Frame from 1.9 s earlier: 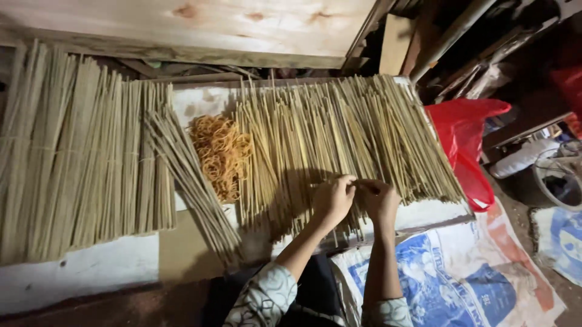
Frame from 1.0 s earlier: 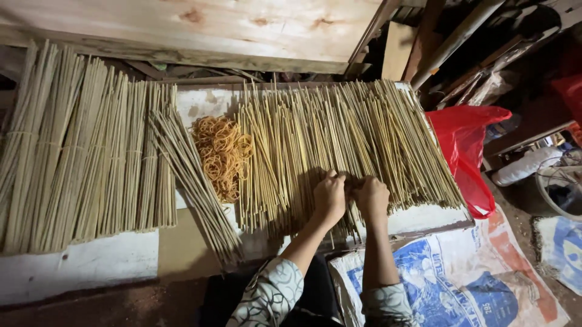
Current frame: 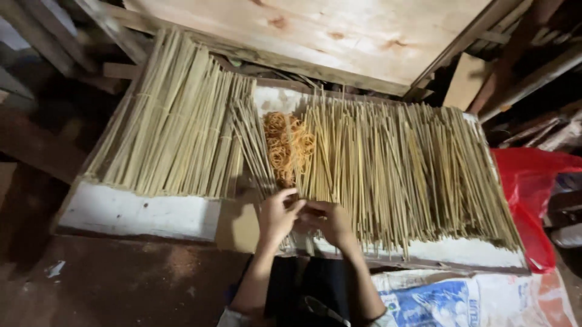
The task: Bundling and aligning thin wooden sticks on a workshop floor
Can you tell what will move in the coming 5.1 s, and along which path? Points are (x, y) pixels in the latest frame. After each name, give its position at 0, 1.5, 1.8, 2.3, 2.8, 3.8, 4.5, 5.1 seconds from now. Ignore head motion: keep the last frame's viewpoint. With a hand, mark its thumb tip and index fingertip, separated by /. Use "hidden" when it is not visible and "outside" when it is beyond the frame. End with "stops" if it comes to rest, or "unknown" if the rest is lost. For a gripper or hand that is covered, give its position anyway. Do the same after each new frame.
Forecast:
left hand: (303, 199)/(295, 187) (409, 190)/(403, 186) (383, 190)/(376, 183) (295, 189)/(286, 174) (407, 199)/(411, 197) (411, 200)/(408, 192) (286, 201)/(279, 191) (412, 195)/(413, 192)
right hand: (303, 219)/(301, 203) (414, 197)/(417, 193) (374, 202)/(377, 193) (297, 198)/(302, 186) (413, 199)/(419, 194) (413, 201)/(415, 196) (285, 207)/(284, 194) (408, 194)/(411, 189)

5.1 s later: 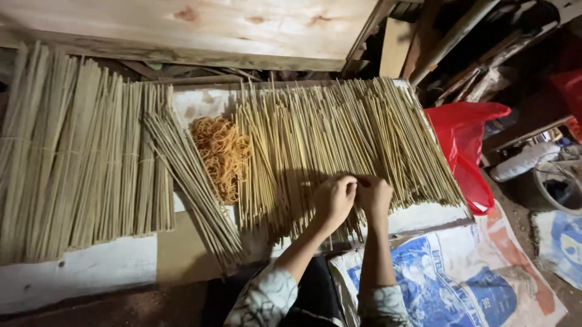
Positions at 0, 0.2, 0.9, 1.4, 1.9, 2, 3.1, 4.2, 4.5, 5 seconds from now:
thin wooden stick: hidden hidden (349, 151) (211, 186) hidden hidden hidden hidden hidden hidden
left hand: (355, 185)/(356, 182) (344, 184)/(348, 177) (354, 184)/(351, 181) (230, 219)/(223, 215) (298, 196)/(292, 187) (340, 193)/(340, 186) (347, 185)/(345, 180) (345, 192)/(344, 184) stops
right hand: (355, 181)/(357, 175) (354, 181)/(357, 176) (357, 187)/(357, 182) (228, 239)/(226, 220) (324, 194)/(328, 187) (352, 185)/(355, 179) (354, 186)/(355, 178) (357, 188)/(359, 184) (357, 188)/(359, 183) (351, 188)/(357, 184)

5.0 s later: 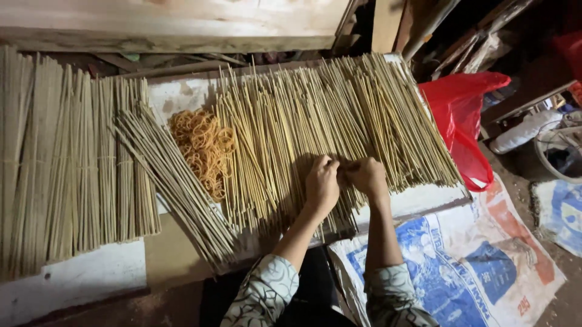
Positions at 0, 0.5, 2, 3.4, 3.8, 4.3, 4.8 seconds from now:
bundle of thin wooden sticks: (176, 184) (176, 184) (174, 192) (179, 177) (94, 215) (193, 239) (185, 243)
left hand: (334, 173)/(337, 168) (356, 170)/(350, 168) (196, 214)/(189, 222) (196, 207)/(182, 197) (82, 276)/outside (227, 232)/(225, 227) (218, 233)/(216, 223)
right hand: (342, 172)/(348, 168) (347, 178)/(348, 172) (188, 256)/(206, 230) (175, 243)/(178, 227) (212, 236)/(209, 209) (247, 213)/(237, 203) (267, 200)/(268, 185)

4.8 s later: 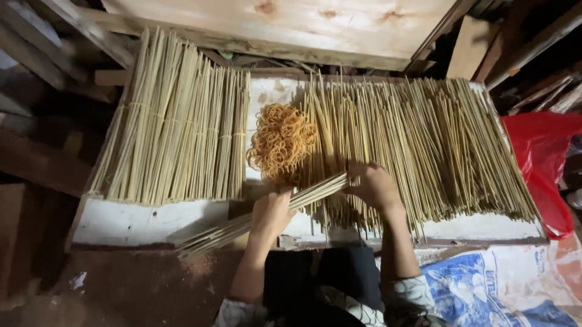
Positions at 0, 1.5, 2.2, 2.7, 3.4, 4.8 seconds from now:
bundle of thin wooden sticks: (264, 214) (248, 228) (289, 191) (278, 243) (325, 201) (215, 138)
left hand: (293, 212)/(291, 203) (282, 221)/(274, 215) (309, 199)/(294, 192) (310, 241)/(304, 230) (310, 209)/(311, 202) (224, 135)/(218, 136)
right hand: (343, 192)/(345, 179) (338, 188)/(346, 168) (319, 240)/(327, 240) (354, 217)/(324, 180) (328, 204)/(331, 207) (210, 160)/(223, 143)

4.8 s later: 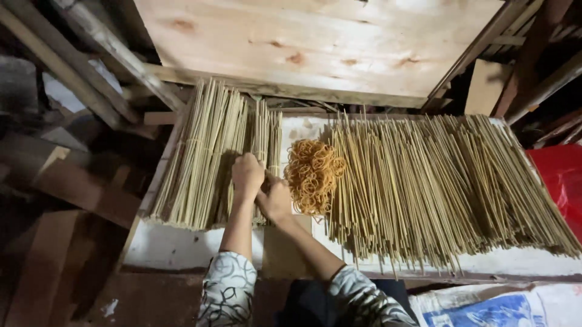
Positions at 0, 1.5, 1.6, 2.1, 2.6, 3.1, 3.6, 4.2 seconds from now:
large pile of loose sticks: (436, 188) (436, 188) (436, 188) (437, 179) (434, 180) (437, 180) (441, 176) (447, 175)
left hand: (262, 166)/(256, 167) (426, 207)/(430, 205) (432, 214)/(441, 203) (455, 207)/(442, 202) (436, 202)/(432, 200) (434, 192)/(430, 185) (433, 178)/(420, 171) (407, 175)/(399, 168)
right hand: (250, 187)/(261, 173) (423, 214)/(422, 208) (450, 208)/(449, 201) (467, 189)/(481, 181) (449, 190)/(461, 188) (436, 186)/(441, 190) (435, 186)/(433, 191) (413, 193)/(421, 176)

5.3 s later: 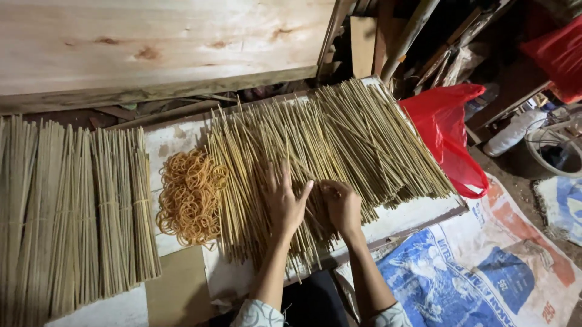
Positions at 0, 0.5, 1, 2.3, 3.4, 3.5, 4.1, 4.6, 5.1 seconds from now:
thin wooden stick: hidden hidden hidden hidden (315, 170) (315, 172) (242, 195) (166, 234) (158, 224)
left hand: (312, 182)/(286, 161) (294, 183)/(298, 167) (300, 183)/(293, 170) (304, 185)/(294, 168) (324, 215)/(318, 205) (324, 215)/(317, 206) (268, 248)/(262, 236) (201, 283)/(193, 275) (210, 270)/(204, 266)
right hand: (324, 191)/(322, 183) (351, 184)/(350, 174) (328, 193)/(331, 181) (332, 189)/(329, 189) (319, 226)/(320, 227) (318, 228)/(320, 227) (272, 281)/(275, 264) (193, 309)/(202, 289) (230, 286)/(225, 276)

